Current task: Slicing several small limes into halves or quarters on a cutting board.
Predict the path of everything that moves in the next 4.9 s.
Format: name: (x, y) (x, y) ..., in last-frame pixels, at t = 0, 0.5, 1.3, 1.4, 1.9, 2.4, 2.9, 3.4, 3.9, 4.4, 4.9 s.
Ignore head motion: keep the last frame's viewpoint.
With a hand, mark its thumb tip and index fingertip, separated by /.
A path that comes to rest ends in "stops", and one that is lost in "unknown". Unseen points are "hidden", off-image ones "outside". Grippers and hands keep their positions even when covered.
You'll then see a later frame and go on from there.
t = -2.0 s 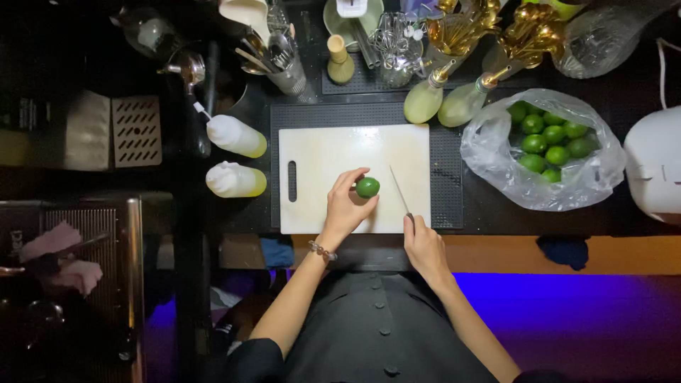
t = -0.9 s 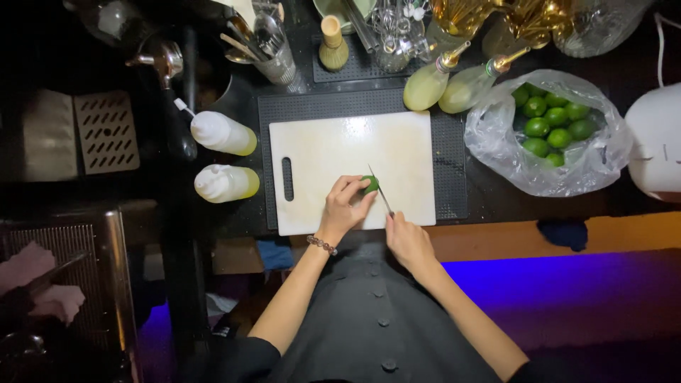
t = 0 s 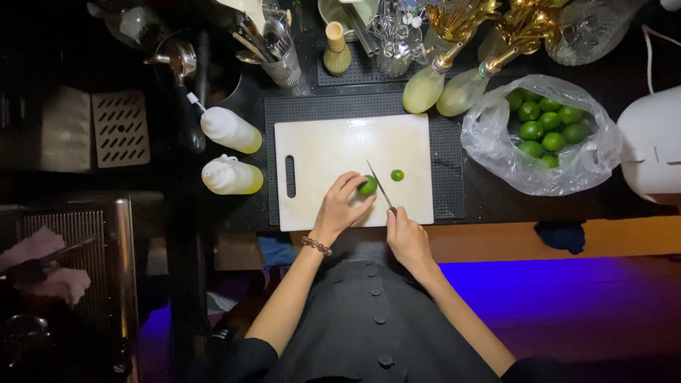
small paring knife: (385, 196) (383, 195) (382, 188) (381, 187) (381, 196) (378, 198) (371, 192) (382, 201) (386, 215) (369, 209) (378, 221)
green lime: (367, 185) (366, 186) (367, 182) (366, 177) (367, 180) (363, 176) (364, 181) (369, 181) (356, 182) (343, 188) (333, 176)
left hand: (371, 197)/(365, 180) (370, 194)/(366, 180) (368, 190)/(366, 175) (368, 189)/(365, 175) (368, 191)/(363, 176) (365, 188)/(360, 178) (366, 190)/(361, 179) (367, 188)/(364, 177) (359, 193)/(356, 176) (345, 198)/(340, 169) (337, 188)/(333, 163)
right hand: (389, 214)/(394, 218) (388, 215)/(397, 221) (385, 203)/(392, 209) (386, 210)/(394, 216) (386, 216)/(392, 222) (382, 214)/(392, 219) (376, 207)/(388, 214) (384, 214)/(394, 221) (397, 236)/(402, 246) (379, 226)/(390, 232) (392, 236)/(402, 240)

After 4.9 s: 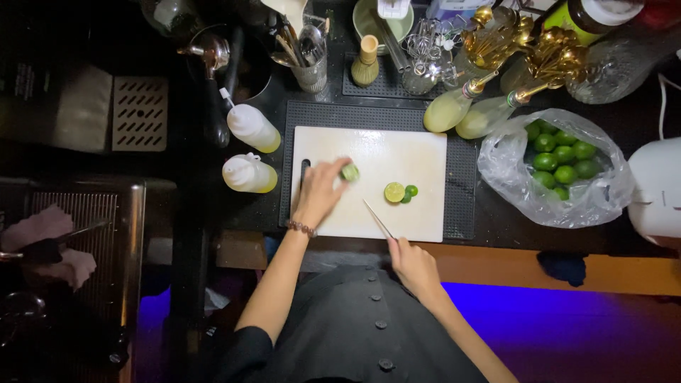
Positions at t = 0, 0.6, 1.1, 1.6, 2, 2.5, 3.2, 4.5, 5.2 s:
small paring knife: (381, 224) (404, 223) (387, 214) (413, 254) (436, 290) (413, 259) (378, 213) (386, 217) (364, 204)
green lime: (349, 172) (336, 127) stops
lime half: (394, 193) (364, 189) (369, 189) (374, 144) (356, 129) stops
green lime: hidden hidden hidden hidden (522, 175) (455, 197) (361, 199) (343, 203) (347, 198)
left hand: (350, 185)/(352, 160) (369, 195)/(362, 183) (371, 200)/(366, 179) (380, 157)/(377, 135) (516, 196)/(522, 190) (448, 215)/(451, 179) (364, 210)/(361, 195) (352, 210)/(346, 191) (351, 207)/(342, 197)
right hand: (392, 241)/(400, 247) (412, 240)/(415, 248) (397, 233)/(407, 243) (420, 276)/(420, 287) (437, 310)/(430, 311) (429, 262)/(429, 265) (384, 231)/(389, 237) (396, 239)/(400, 249) (376, 222)/(381, 231)

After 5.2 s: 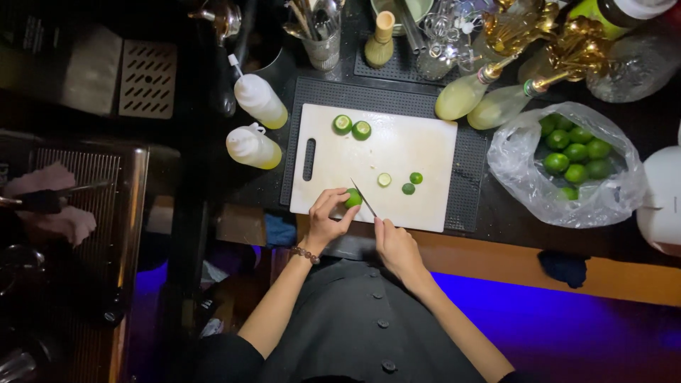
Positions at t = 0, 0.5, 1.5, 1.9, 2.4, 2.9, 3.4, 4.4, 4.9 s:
small paring knife: (368, 205) (375, 216) (369, 211) (367, 206) (362, 198) (370, 208) (379, 217) (380, 221) (369, 214)
green lime: (352, 198) (352, 200) (354, 194) (351, 193) (351, 193) (349, 190) (339, 186) (341, 164) (341, 164)
lime half: hidden hidden hidden hidden hidden hidden (370, 187) (358, 195) (345, 193)
left hand: (356, 207)/(348, 196) (357, 209)/(348, 199) (353, 203)/(349, 193) (353, 205)/(348, 194) (354, 203)/(349, 193) (356, 200)/(350, 190) (348, 193)/(343, 169) (370, 200)/(360, 181) (347, 200)/(341, 183)
right hand: (378, 224)/(383, 233) (380, 227)/(388, 235) (376, 227)/(384, 235) (374, 220)/(383, 232) (373, 216)/(383, 227) (379, 223)/(392, 235) (391, 234)/(396, 244) (393, 233)/(404, 243) (380, 228)/(391, 241)

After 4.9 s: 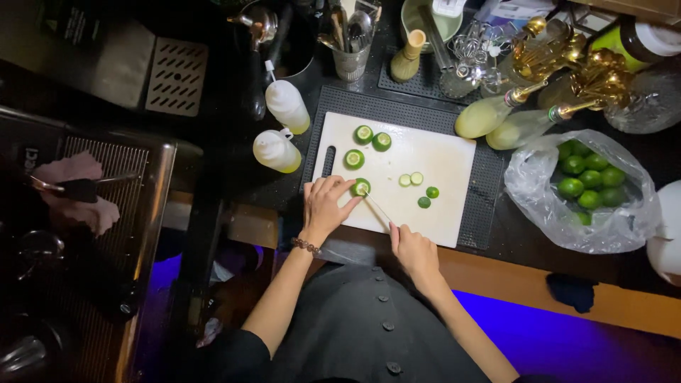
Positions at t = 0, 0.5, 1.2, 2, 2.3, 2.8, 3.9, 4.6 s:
small paring knife: (380, 214) (414, 254) (400, 242) (385, 229) (382, 226) (383, 232) (381, 223) (385, 231)
lime half: (361, 188) (380, 171) (382, 161) stops
green lime: hidden hidden (520, 209) (371, 215) (366, 214) (366, 213) (366, 218) (367, 219)
left hand: (360, 199)/(354, 182) (372, 183)/(369, 168) (514, 224)/(530, 208) (374, 225)/(370, 212) (371, 225)/(366, 212) (371, 222)/(363, 210) (367, 226)/(366, 214) (368, 227)/(365, 217)
right hand: (392, 227)/(402, 241) (427, 279)/(431, 293) (437, 328)/(429, 334) (390, 247)/(397, 254) (389, 245)/(398, 254) (389, 247)/(397, 257) (393, 240)/(395, 246) (399, 248)/(403, 252)

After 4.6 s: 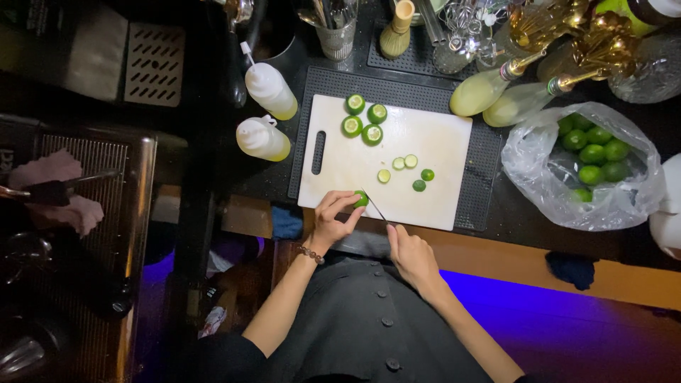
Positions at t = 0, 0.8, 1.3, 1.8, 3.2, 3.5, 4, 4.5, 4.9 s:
small paring knife: (379, 212) (380, 212) (375, 207) (370, 208) (364, 204) (374, 214) (372, 212) (375, 221) (373, 210)
green lime: (360, 199) (356, 197) (354, 199) (355, 204) (350, 211) (340, 199) (347, 190) (329, 181) (329, 181)
lime half: hidden hidden hidden hidden (369, 208) (369, 208) (369, 208) (347, 202) (335, 207)
left hand: (360, 207)/(358, 196) (362, 206)/(359, 195) (360, 206)/(357, 193) (359, 208)/(356, 197) (361, 209)/(356, 193) (351, 196)/(350, 171) (350, 184)/(349, 167) (365, 204)/(353, 192) (348, 205)/(343, 194)
right hand: (391, 230)/(396, 234) (390, 229)/(396, 234) (386, 228)/(390, 237) (379, 227)/(387, 235) (373, 223)/(377, 232) (384, 237)/(391, 246) (383, 232)/(393, 243) (386, 236)/(396, 246) (384, 229)/(388, 235)

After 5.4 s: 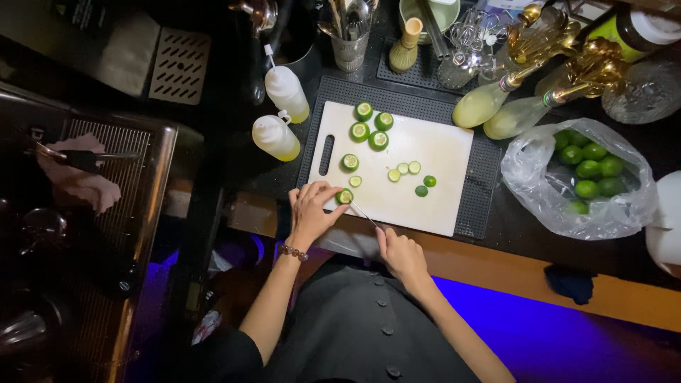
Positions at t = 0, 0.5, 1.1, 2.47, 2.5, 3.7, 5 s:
small paring knife: (366, 217) (353, 211) (345, 215) hidden hidden (354, 190) (351, 191)
lime half: (344, 197) (329, 181) (288, 150) (293, 129) stops
small lime end slice: (354, 181) (339, 197) (323, 181) stops
left hand: (347, 207)/(340, 191) (332, 190)/(324, 173) (301, 156)/(293, 142) (462, 165)/(472, 154) (481, 175)/(491, 166) (342, 189)/(340, 173) (342, 190)/(338, 177)
right hand: (379, 234)/(390, 243) (365, 225)/(372, 239) (353, 230)/(360, 244) (403, 261)/(398, 276) (406, 266)/(400, 280) (363, 207)/(368, 212) (360, 202)/(370, 213)

